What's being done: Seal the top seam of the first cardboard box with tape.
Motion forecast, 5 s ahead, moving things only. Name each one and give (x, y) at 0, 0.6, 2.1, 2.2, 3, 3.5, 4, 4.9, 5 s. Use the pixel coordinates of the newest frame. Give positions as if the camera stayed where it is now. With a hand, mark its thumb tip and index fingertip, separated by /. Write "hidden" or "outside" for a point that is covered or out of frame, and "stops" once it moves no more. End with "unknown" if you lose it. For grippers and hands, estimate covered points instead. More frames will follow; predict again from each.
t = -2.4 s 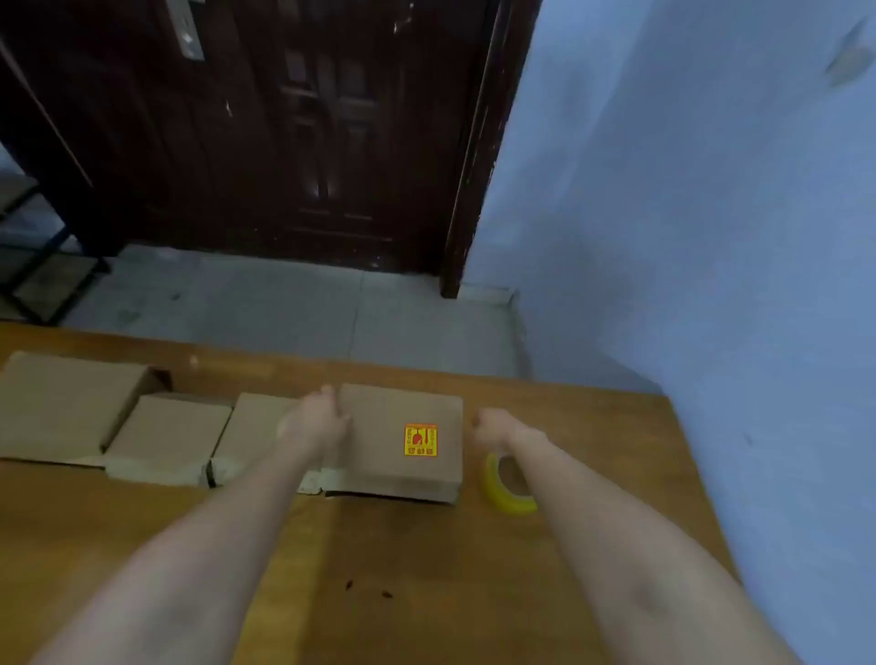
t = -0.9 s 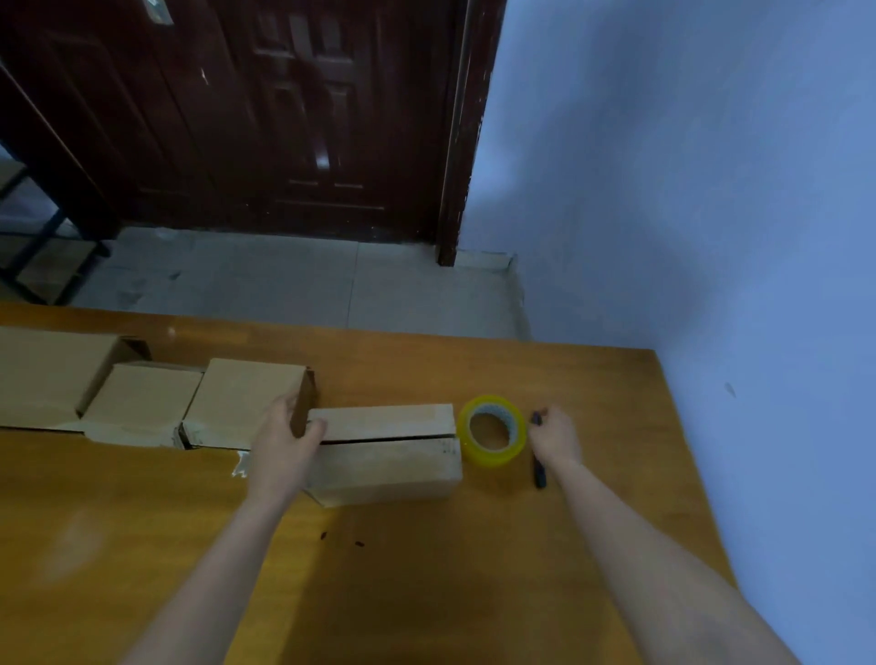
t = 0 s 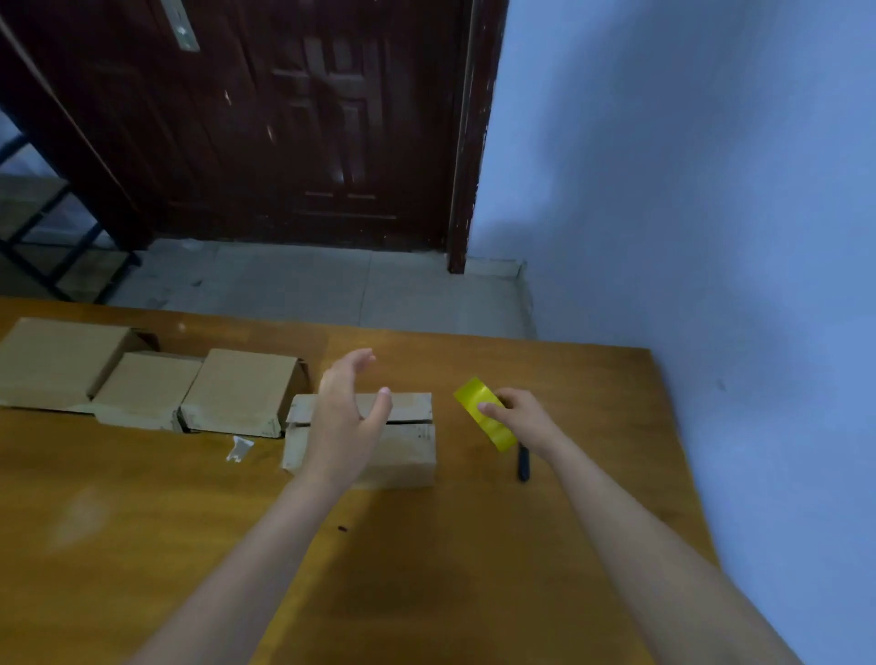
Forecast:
yellow roll of packing tape: (486, 414) (493, 339) (396, 308) (394, 307) (393, 323) (419, 338) (412, 370) (398, 341) (401, 341)
left hand: (384, 385)/(371, 349) (432, 334)/(458, 335) (255, 312)/(278, 296) (254, 310)/(300, 320) (331, 344)/(358, 348) (314, 332)/(328, 374) (361, 374)/(345, 345) (317, 358)/(312, 312) (317, 356)/(313, 312)
right hand: (477, 406)/(483, 415) (545, 307)/(515, 331) (358, 343)/(379, 311) (354, 348)/(375, 324) (381, 367)/(372, 354) (408, 376)/(399, 360) (382, 403)/(405, 387) (405, 334)/(405, 308) (408, 332)/(407, 308)

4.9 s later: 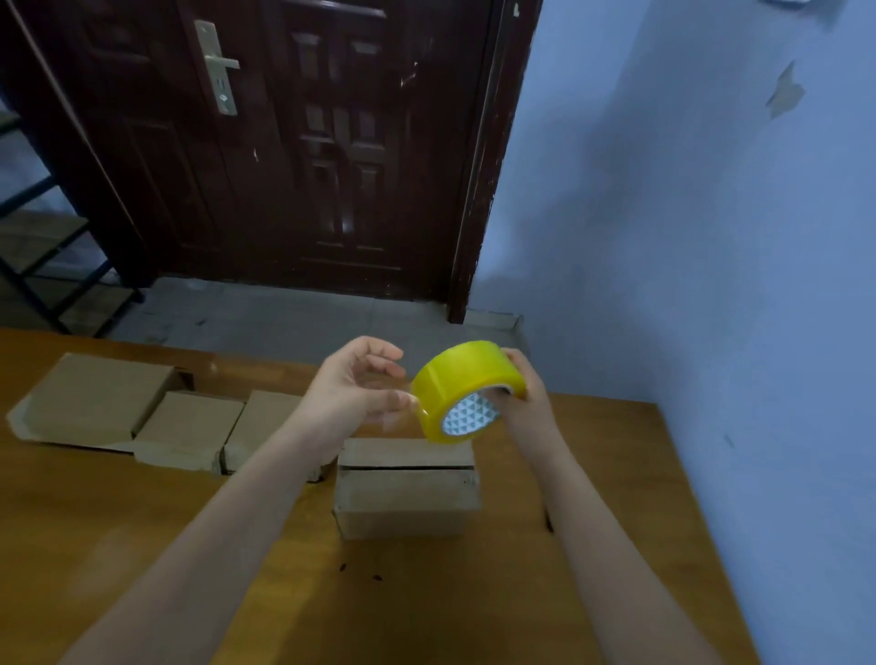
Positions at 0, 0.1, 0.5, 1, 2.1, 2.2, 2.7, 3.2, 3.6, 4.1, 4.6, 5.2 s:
yellow roll of packing tape: (468, 391) (471, 391) (477, 392) (473, 415) (489, 424) (480, 427) (493, 440) (540, 447) (522, 465) (515, 469) (523, 472) (516, 484)
left hand: (408, 404)/(405, 362) (409, 402)/(406, 362) (421, 443)/(424, 399) (416, 463)/(412, 470) (395, 441)/(384, 444) (396, 443)/(391, 448) (359, 434)/(362, 436) (335, 444)/(339, 452) (326, 456)/(335, 458) (322, 456)/(329, 461) (320, 450)/(320, 457) (322, 456)/(322, 466)
right hand: (480, 385)/(479, 361) (481, 383)/(481, 361) (495, 385)/(484, 344) (474, 416)/(472, 356) (526, 375)/(481, 413) (511, 374)/(481, 411) (488, 400)/(490, 430) (508, 433)/(527, 441) (483, 450)/(500, 440) (471, 459)/(491, 447) (476, 462)/(495, 447) (475, 474)/(494, 463)

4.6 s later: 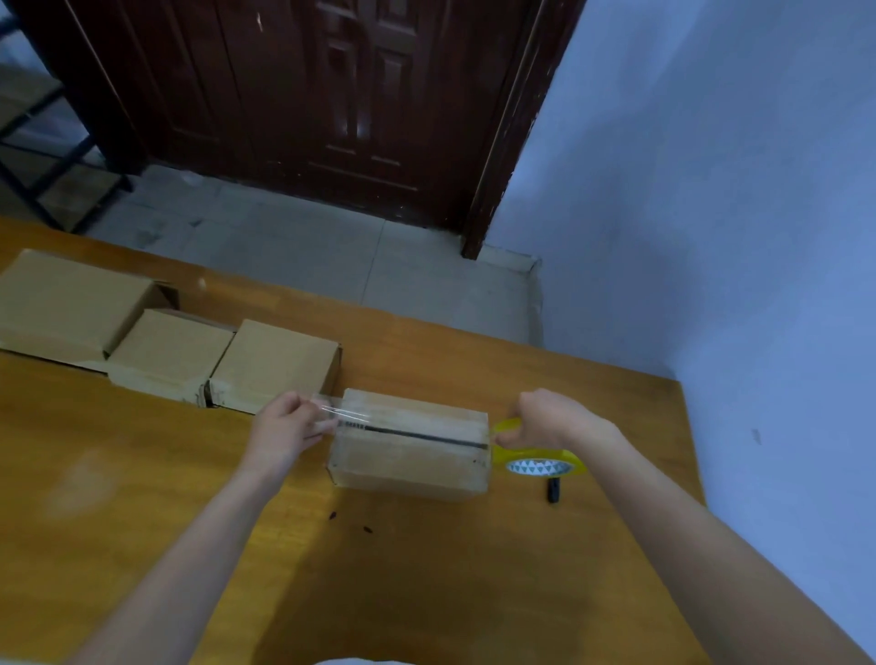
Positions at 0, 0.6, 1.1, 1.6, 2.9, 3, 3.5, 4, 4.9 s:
cardboard box with yellow and red sticker: (409, 444) (409, 444) (409, 444) (409, 444) (386, 448) (386, 448) (386, 440) (398, 434) (399, 436)
yellow roll of packing tape: (538, 450) (527, 459) (527, 460) (524, 471) (493, 521) stops
black utility knife: (553, 485) (553, 485) (553, 485) (553, 485) (553, 485) (574, 472) (560, 466) (557, 517) (524, 504)
left hand: (316, 403)/(316, 414) (319, 409)/(318, 422) (323, 420)/(326, 429) (336, 413)/(332, 429) (493, 515)/(462, 481) (498, 523)/(461, 479) (505, 532)/(453, 467) (509, 519)/(463, 430) (513, 523)/(463, 431)
right hand: (489, 436)/(510, 418) (485, 446)/(506, 433) (485, 447)/(504, 433) (488, 457)/(510, 453) (540, 453)/(547, 479) (555, 449)/(563, 472) (540, 462)/(544, 462) (540, 502)/(541, 506) (521, 493)/(513, 475)

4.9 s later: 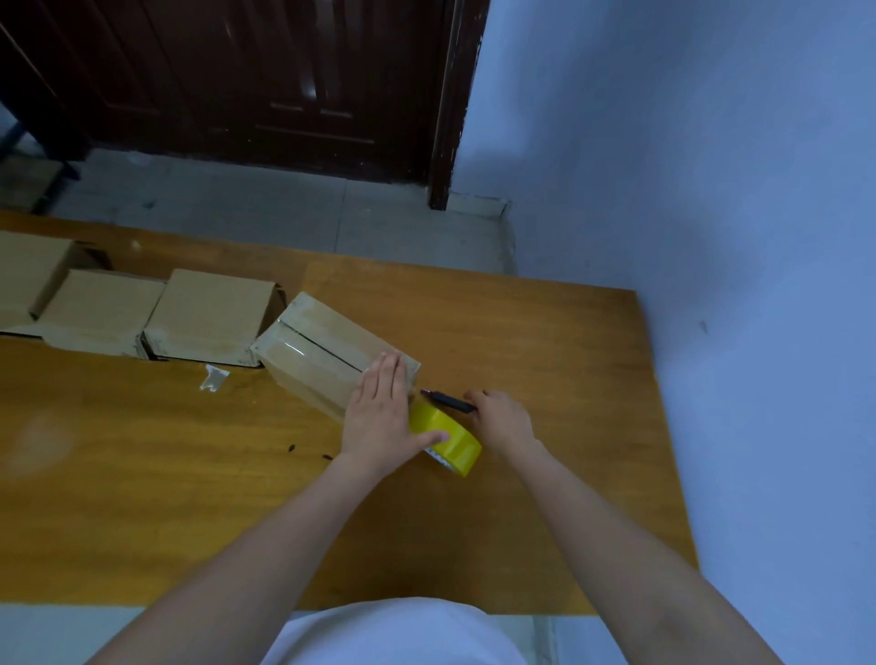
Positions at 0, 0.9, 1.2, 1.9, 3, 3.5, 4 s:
cardboard box with yellow and red sticker: (334, 358) (335, 357) (330, 353) (331, 355) (344, 396) stops
yellow roll of packing tape: (445, 436) (445, 448) (451, 456) (447, 453) (447, 361) (447, 397) (437, 385)
left hand: (452, 425)/(397, 346) (404, 405)/(397, 369) (403, 389)/(392, 352) (431, 402)/(399, 344) (483, 352)/(465, 265) (456, 317)/(450, 323) (419, 303)/(416, 327)
right hand: (472, 406)/(466, 392) (413, 429)/(416, 427) (438, 438)/(440, 433) (431, 430)/(429, 425) (454, 328)/(450, 326) (447, 290)/(434, 273) (429, 372)/(434, 373)

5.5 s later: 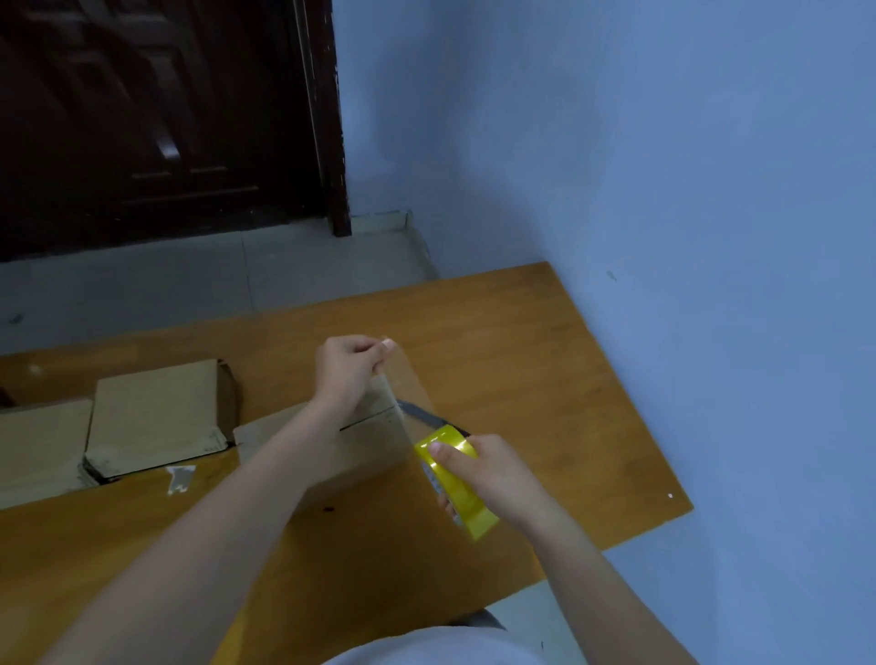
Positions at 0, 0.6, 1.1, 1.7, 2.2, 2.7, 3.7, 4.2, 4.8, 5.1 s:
cardboard box with yellow and red sticker: (326, 446) (326, 446) (326, 446) (326, 446) (326, 446) (319, 442) (303, 425) stops
yellow roll of packing tape: (457, 481) (443, 486) (433, 485) (436, 484) (430, 480) (429, 482) (402, 493) stops
black utility knife: (433, 418) (433, 418) (433, 418) (433, 418) (433, 418) (433, 418) (433, 418) (432, 416) (446, 443) (431, 440)
left hand: (390, 339)/(384, 366) (382, 342)/(380, 349) (374, 345)/(371, 347) (377, 344)/(372, 346) (378, 365)/(361, 375) (349, 372)/(344, 379) (385, 424)/(379, 403) (399, 459)/(375, 394) stops
right hand: (429, 442)/(438, 470) (417, 452)/(424, 476) (408, 451)/(413, 473) (414, 453)/(419, 470) (410, 453)/(412, 469) (408, 454)/(414, 472) (389, 473)/(382, 487) (431, 420)/(439, 405) (465, 447)/(467, 442) (450, 443)/(452, 438)

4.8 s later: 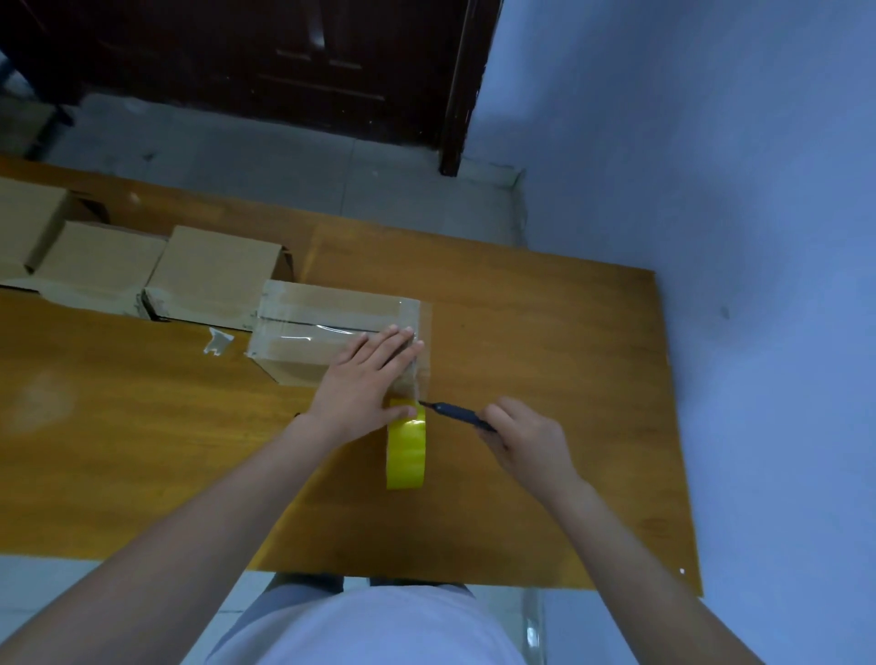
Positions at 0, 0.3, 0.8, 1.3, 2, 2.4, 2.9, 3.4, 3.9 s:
yellow roll of packing tape: (405, 446) (405, 446) (405, 446) (406, 447) (406, 448) (423, 452) stops
black utility knife: (465, 415) (452, 406) (483, 419) (490, 427) stops
left hand: (418, 409)/(415, 336) (415, 410)/(413, 339) (416, 408)/(416, 337) (411, 403)/(415, 344) (409, 377)/(410, 345) (426, 314)/(411, 277) (423, 306)/(414, 298) (440, 315)/(422, 317) (441, 314)/(419, 321)
right hand: (483, 427)/(488, 424) (470, 417)/(474, 413) (486, 424)/(490, 414) (402, 411)/(397, 401) (407, 416)/(404, 409) (425, 424)/(420, 419) stops

